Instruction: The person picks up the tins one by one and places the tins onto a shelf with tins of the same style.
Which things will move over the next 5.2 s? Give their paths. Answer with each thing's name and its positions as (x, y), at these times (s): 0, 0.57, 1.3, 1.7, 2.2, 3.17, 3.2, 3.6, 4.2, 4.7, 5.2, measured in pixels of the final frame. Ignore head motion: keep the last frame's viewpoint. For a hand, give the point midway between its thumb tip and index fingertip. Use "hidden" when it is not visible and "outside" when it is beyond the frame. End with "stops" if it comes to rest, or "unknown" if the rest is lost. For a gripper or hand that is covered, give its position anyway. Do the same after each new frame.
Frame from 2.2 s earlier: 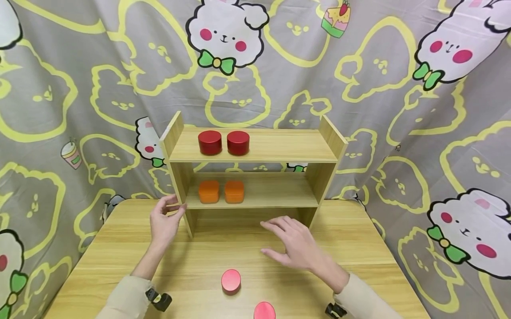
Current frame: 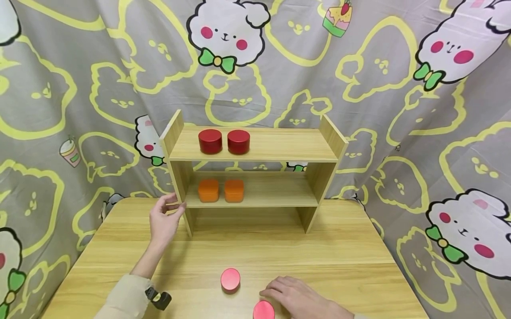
round red tin: (263, 311) (263, 311) (264, 309) (265, 304) (267, 288) (278, 250) (278, 249) (276, 240) (275, 218) (276, 199) (277, 184)
right hand: (264, 314) (263, 316) (265, 316) (266, 307) (267, 293) (278, 253) (278, 253) (276, 242) (276, 221) (276, 201) (278, 184)

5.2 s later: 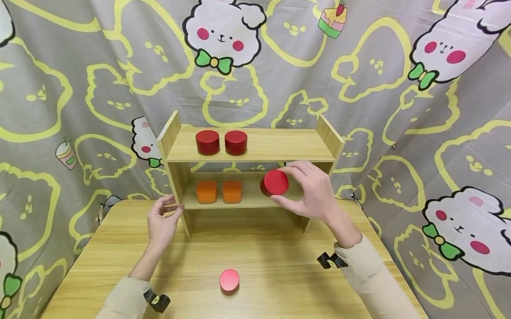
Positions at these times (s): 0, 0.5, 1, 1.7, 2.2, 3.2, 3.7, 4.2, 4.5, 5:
round red tin: (275, 183) (276, 165) (272, 154) (270, 146) (268, 143) stops
right hand: (276, 184) (277, 166) (274, 156) (271, 146) (269, 142) (268, 140) (271, 142) (278, 152) (282, 162) (284, 181)

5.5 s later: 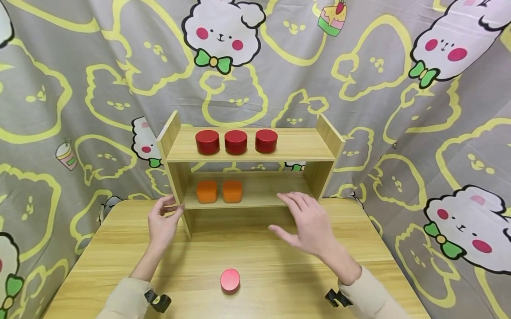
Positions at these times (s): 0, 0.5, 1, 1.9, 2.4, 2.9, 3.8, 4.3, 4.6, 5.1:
round red tin: (230, 281) (230, 281) (230, 281) (230, 281) (230, 281) (230, 281) (230, 280) (239, 278) (247, 272) (260, 265)
right hand: (275, 211) (264, 237) (254, 258) (242, 279) (234, 281) (230, 284) (228, 285) (237, 282) (245, 276) (259, 269)

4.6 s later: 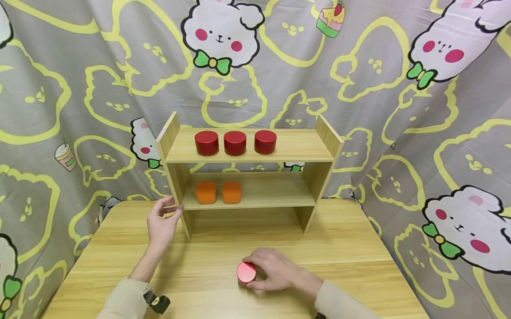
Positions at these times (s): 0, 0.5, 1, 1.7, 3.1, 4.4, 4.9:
round red tin: (246, 273) (260, 266) (268, 257) (280, 239) (293, 201) (298, 165) (299, 155)
right hand: (244, 277) (258, 270) (267, 261) (279, 242) (294, 202) (301, 166) (300, 154)

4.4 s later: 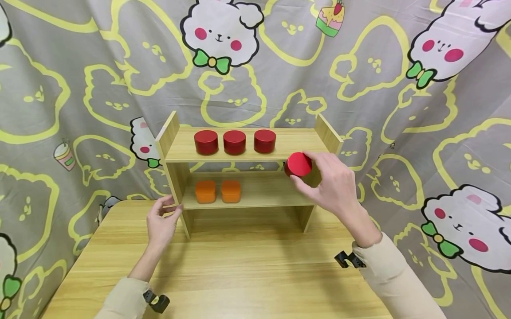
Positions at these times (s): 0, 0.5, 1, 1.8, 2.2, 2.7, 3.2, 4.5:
round red tin: (298, 165) (298, 154) (297, 147) (295, 143) stops
left hand: (177, 202) (177, 202) (178, 202) (177, 202) (177, 202) (177, 202) (178, 202) (167, 205)
right hand: (300, 165) (300, 154) (298, 147) (296, 142) (294, 140) (292, 139) (293, 138) (315, 164)

